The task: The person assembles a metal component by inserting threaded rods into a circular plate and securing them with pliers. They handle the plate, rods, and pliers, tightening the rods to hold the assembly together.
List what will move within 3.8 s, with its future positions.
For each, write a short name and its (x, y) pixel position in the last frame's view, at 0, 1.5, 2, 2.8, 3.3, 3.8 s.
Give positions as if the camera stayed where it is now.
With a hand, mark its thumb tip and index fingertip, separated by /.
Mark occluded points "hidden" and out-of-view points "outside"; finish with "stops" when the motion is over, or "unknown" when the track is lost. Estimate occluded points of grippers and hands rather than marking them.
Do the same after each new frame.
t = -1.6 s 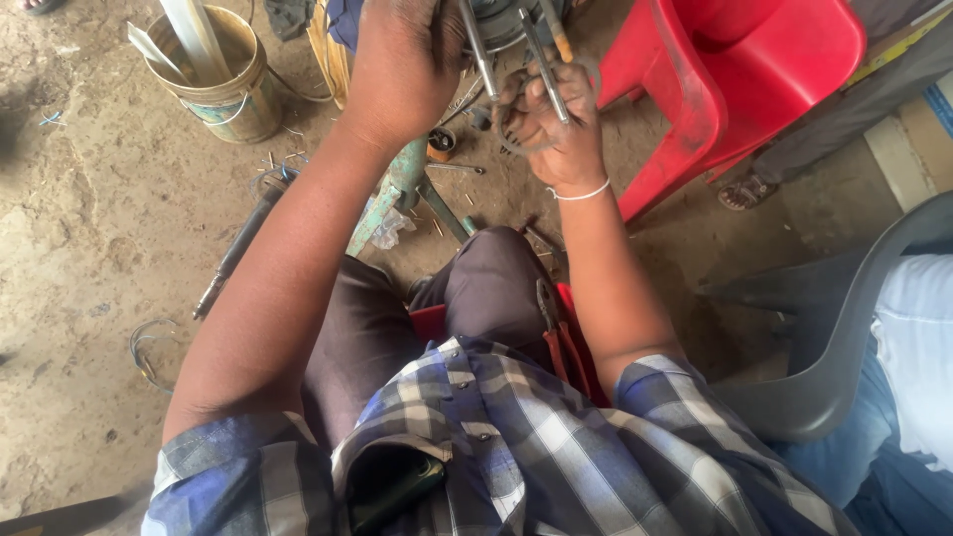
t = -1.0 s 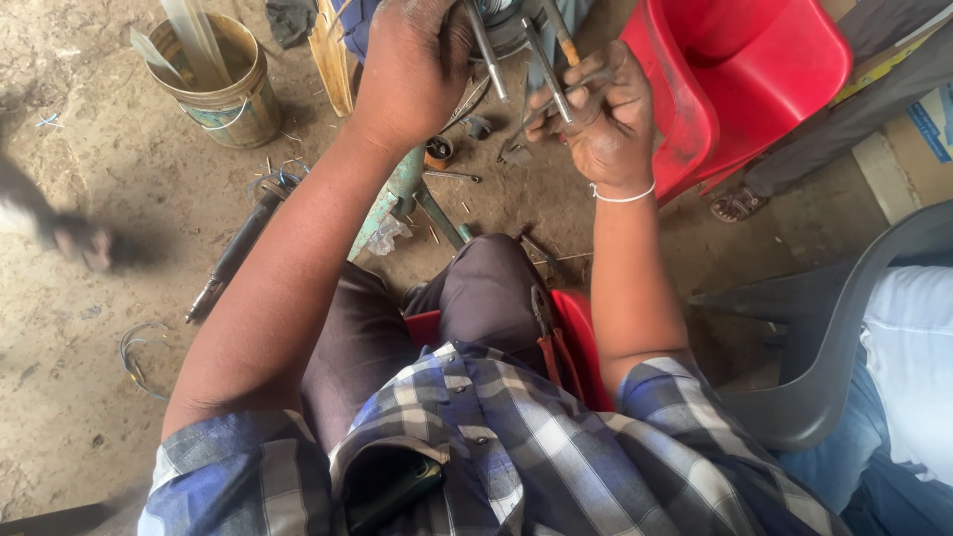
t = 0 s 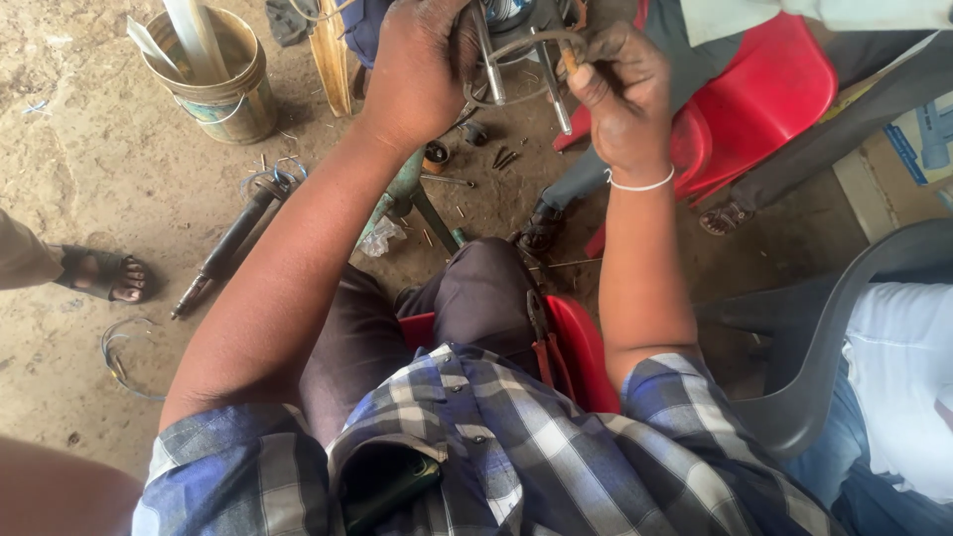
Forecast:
thin metal ring: (521, 67) (506, 59) (509, 40) outside outside outside
right hand: (578, 71)/(588, 61) (595, 46)/(594, 43) unknown

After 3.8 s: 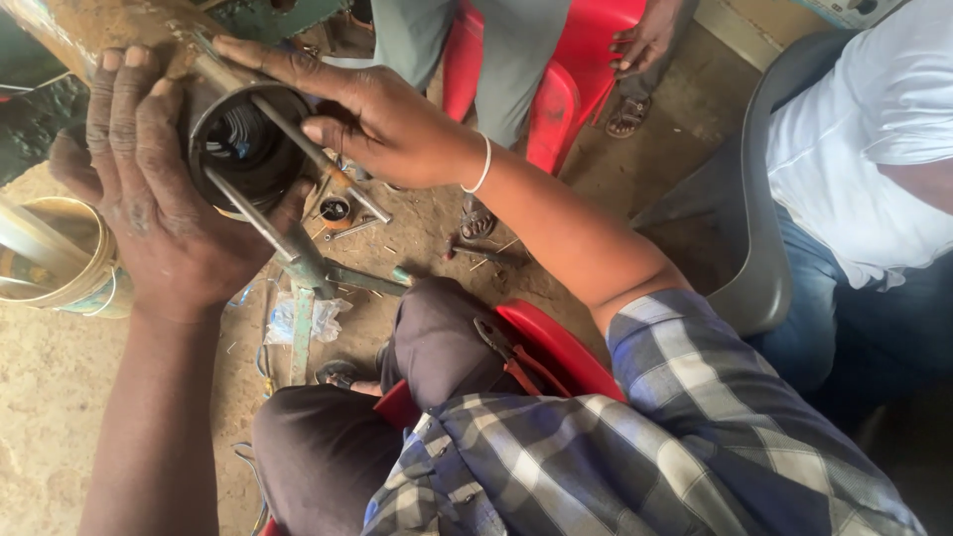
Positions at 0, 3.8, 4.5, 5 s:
thin metal ring: (253, 149) hidden hidden (289, 135)
red-handled pliers: (517, 362) (503, 249) (470, 168) (431, 161)
right hand: (292, 129)/(249, 51) (512, 246)/(505, 236) (550, 199)/(545, 146) (528, 209)/(509, 144)

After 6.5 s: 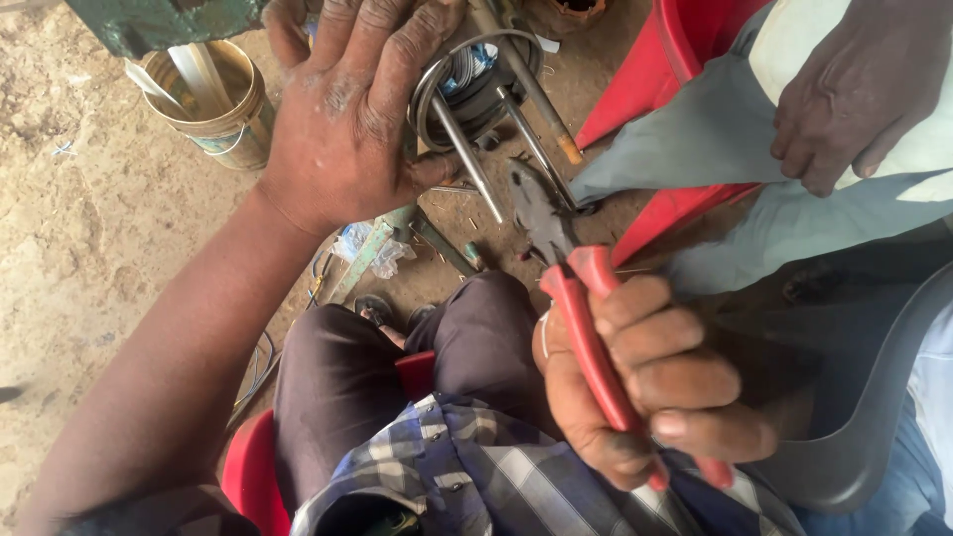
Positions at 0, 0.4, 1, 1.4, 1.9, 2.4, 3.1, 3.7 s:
thin metal ring: (474, 89) (484, 68) (463, 76) (462, 107) (467, 104) (471, 100) (480, 86) (479, 74)
red-handled pliers: (603, 320) (625, 286) (601, 309) (609, 306) (611, 288) (595, 287) (606, 272) (652, 285)
left hand: (452, 169)/(435, 7) (473, 135)/outside (423, 151)/(420, 5) (400, 136)/(439, 42) (400, 124)/(435, 35) (395, 125)/(427, 46) (423, 119)/(430, 34) (425, 117)/(438, 10)
right hand: (628, 447)/(665, 408) (660, 391)/(707, 369) (633, 401)/(678, 375) (661, 415)/(694, 384) (688, 367)/(710, 320) (640, 338)/(673, 322) (657, 324)/(678, 304) (709, 403)/(743, 375)

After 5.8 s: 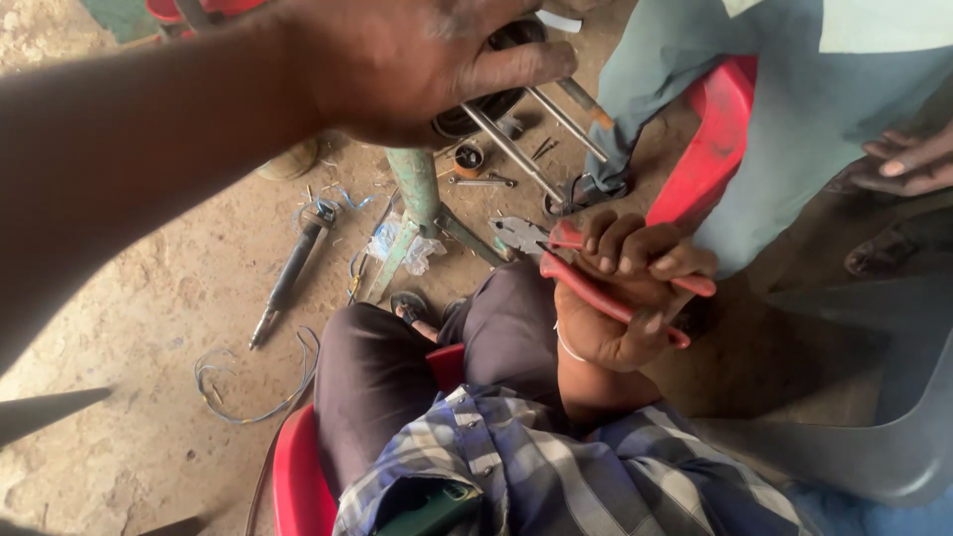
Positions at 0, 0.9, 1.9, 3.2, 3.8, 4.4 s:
red-handled pliers: (599, 271) (623, 222) (712, 200) (721, 194) (686, 259) (648, 305)
cylindrical metal housing with protruding rods: (479, 82) (531, 57) (512, 59) (503, 60) (501, 82) (489, 66)
left hand: (469, 108)/(561, 49) (466, 148)/outside (470, 133)/(479, 3) (439, 137)/(457, 12) (441, 103)/(487, 41) (447, 86)/(500, 36)
right hand: (646, 321)/(660, 270) (655, 208)/(670, 199) (829, 289)/(853, 221) (711, 178)/(746, 145) (789, 351)/(823, 296) (726, 420)/(775, 404)

